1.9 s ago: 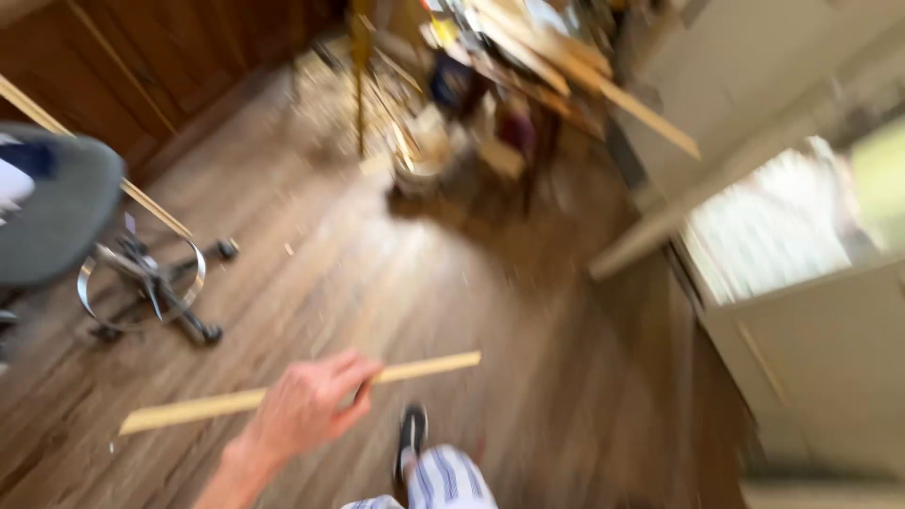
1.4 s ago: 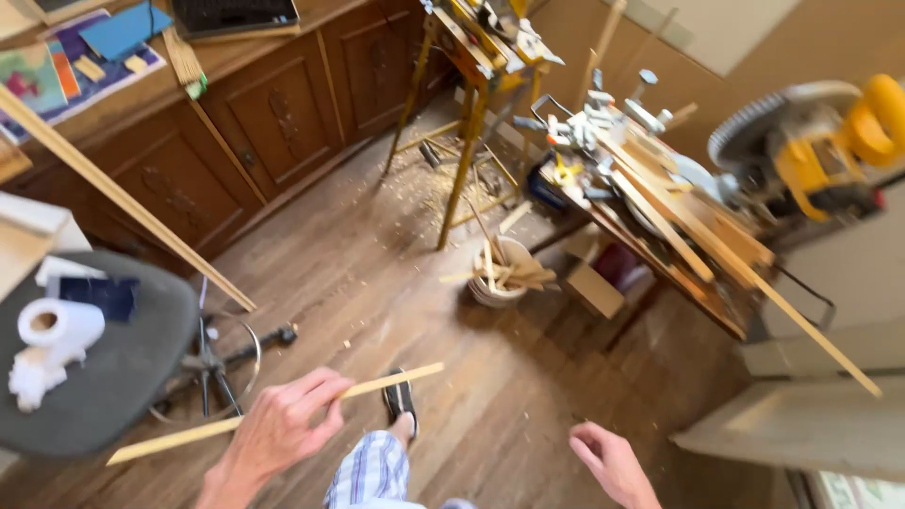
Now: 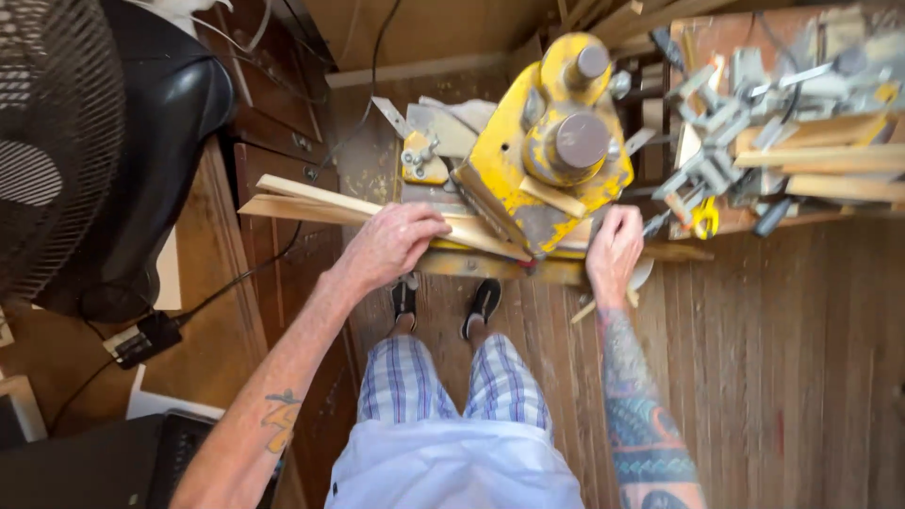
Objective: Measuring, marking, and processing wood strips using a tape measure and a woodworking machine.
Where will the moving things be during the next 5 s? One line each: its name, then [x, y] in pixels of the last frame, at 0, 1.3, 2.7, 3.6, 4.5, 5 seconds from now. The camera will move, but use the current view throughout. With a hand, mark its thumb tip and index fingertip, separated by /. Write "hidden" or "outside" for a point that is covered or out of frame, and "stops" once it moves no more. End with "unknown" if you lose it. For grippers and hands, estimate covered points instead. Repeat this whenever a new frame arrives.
long thin pale wood strip: [393, 218] [385, 218] [345, 239] [333, 242] [347, 199] [352, 197]
small wood offcut: [553, 197] [553, 197] [456, 272] [444, 278] hidden hidden
left hand: [433, 235]/[445, 236] [436, 232]/[444, 229] [421, 280]/[429, 274] [407, 281]/[430, 273] [431, 206]/[442, 205] [435, 216]/[446, 199]
right hand: [617, 209]/[608, 222] [603, 252]/[647, 239] [470, 286]/[461, 278] [458, 292]/[451, 282] [635, 202]/[624, 208] [641, 209]/[633, 210]

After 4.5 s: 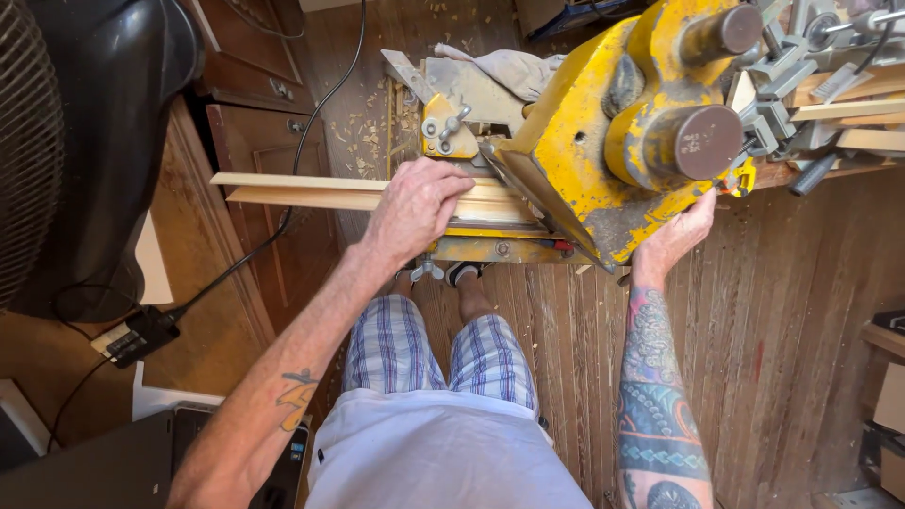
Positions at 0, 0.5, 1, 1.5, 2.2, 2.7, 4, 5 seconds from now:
right hand: [698, 182]/[680, 185] [700, 186]/[685, 184] [692, 187]/[690, 220] [709, 183]/[679, 204] [703, 172]/[658, 198] [694, 181]/[659, 204] [684, 220]/[685, 218] [691, 190]/[671, 186]

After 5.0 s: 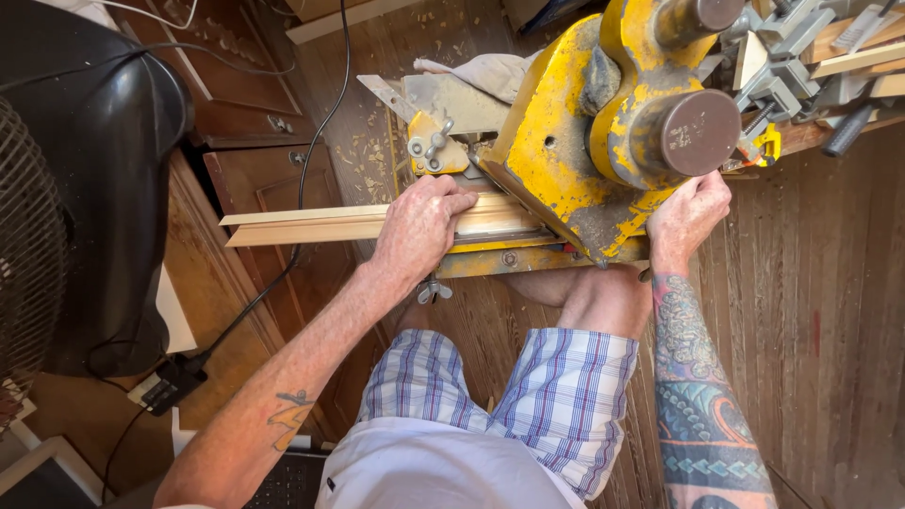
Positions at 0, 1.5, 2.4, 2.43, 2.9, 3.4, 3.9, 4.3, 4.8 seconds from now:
right hand: [708, 171]/[685, 169] [707, 173]/[687, 173] [718, 150]/[677, 183] [718, 150]/[675, 184] [716, 150]/[675, 185] [716, 150]/[673, 185] [718, 151]/[677, 186] [718, 150]/[676, 186] [700, 163]/[685, 164]

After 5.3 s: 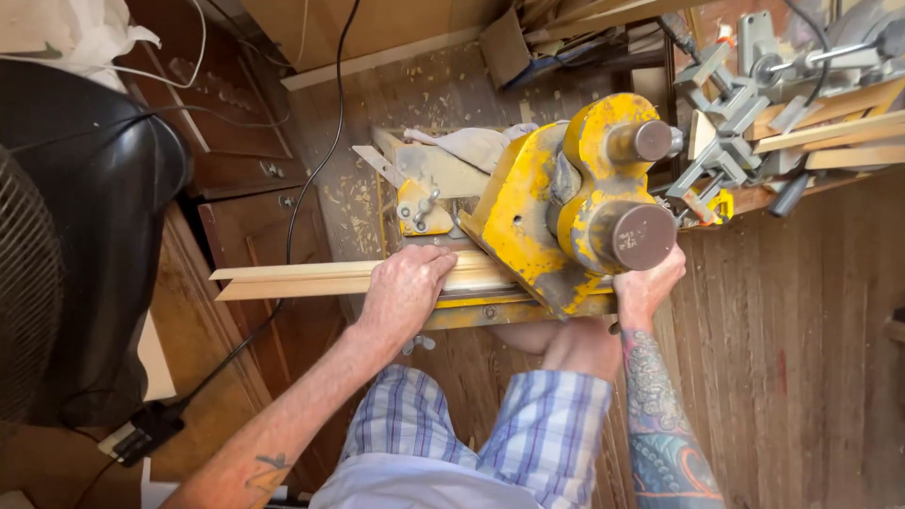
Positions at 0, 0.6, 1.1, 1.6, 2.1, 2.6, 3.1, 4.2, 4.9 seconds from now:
small wood offcut: hidden [462, 256] [462, 255] [450, 257] [457, 258] [451, 258] [445, 257] [442, 252] [451, 268]
left hand: [443, 270]/[454, 267] [442, 272]/[453, 269] [438, 270]/[449, 269] [428, 272]/[436, 270] [439, 271]/[445, 272] [434, 269]/[442, 263] [434, 268]/[432, 266] [435, 266]/[431, 261] [440, 277]/[444, 271]
right hand: [639, 243]/[640, 239] [642, 261]/[680, 249] [656, 265]/[680, 248] [651, 264]/[681, 248] [651, 262]/[659, 249] [657, 260]/[663, 248] [656, 246]/[652, 238] [657, 234]/[643, 232] [662, 247]/[645, 223]

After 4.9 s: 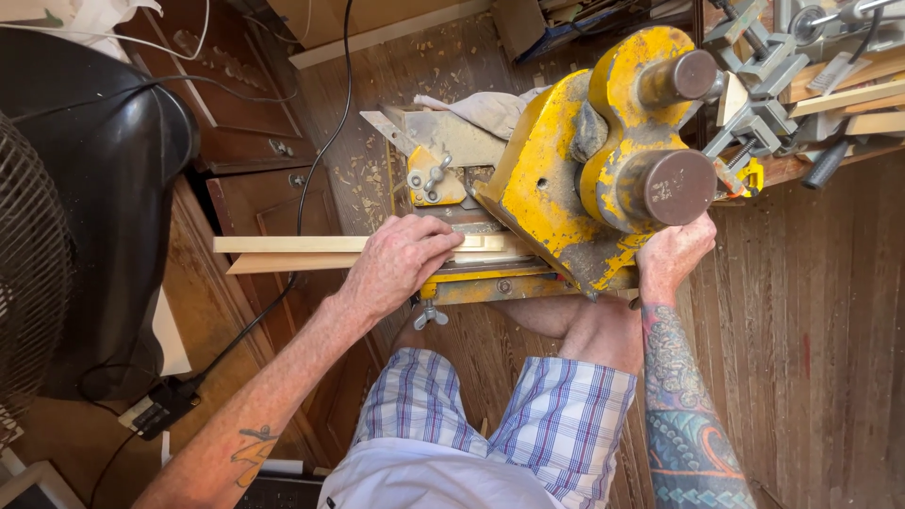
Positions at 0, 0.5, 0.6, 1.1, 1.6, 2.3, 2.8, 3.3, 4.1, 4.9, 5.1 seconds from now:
long thin pale wood strip: [356, 245] [363, 245] [365, 243] [369, 240] [366, 238] [369, 240] [374, 242] [379, 245] [371, 246] stops
small wood offcut: [464, 242] [471, 239] [472, 237] [482, 233] hidden hidden hidden hidden hidden hidden hidden
left hand: [452, 251]/[456, 245] [455, 251]/[470, 242] [455, 249]/[470, 242] [459, 237]/[471, 235] [463, 232]/[470, 230] [467, 239]/[473, 232] [476, 243]/[477, 239] [480, 245]/[479, 240] [471, 245]/[469, 244] [474, 249]/[466, 252] [475, 244]/[477, 235]
right hand: [686, 221]/[667, 195] [683, 222]/[662, 201] [684, 220]/[662, 203] [687, 208]/[662, 202] [689, 211]/[671, 205] [690, 201]/[668, 204] [700, 184]/[661, 213] [704, 191]/[660, 217] [689, 198]/[664, 223] [680, 212]/[673, 203] [686, 198]/[656, 213]

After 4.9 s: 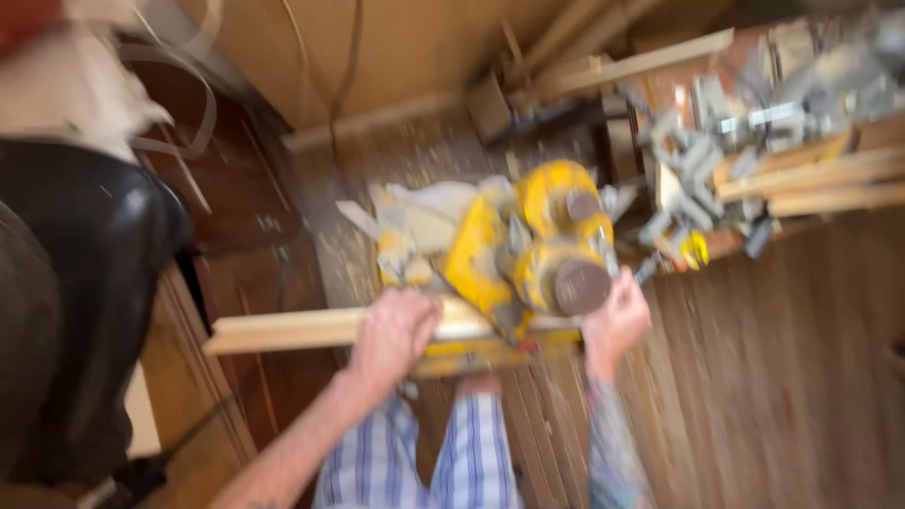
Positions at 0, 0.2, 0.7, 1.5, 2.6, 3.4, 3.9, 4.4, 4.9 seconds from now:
left hand: [438, 317]/[431, 320] [439, 312]/[441, 303] [427, 310]/[434, 306] [425, 311]/[427, 310] [433, 309]/[438, 306] [425, 308]/[436, 308] [411, 317]/[423, 310] stops
right hand: [623, 280]/[618, 271] [625, 267]/[603, 281] [621, 276]/[610, 278] [622, 301]/[655, 295] [626, 292]/[616, 279] [620, 293]/[599, 282] [611, 276]/[609, 276] stops

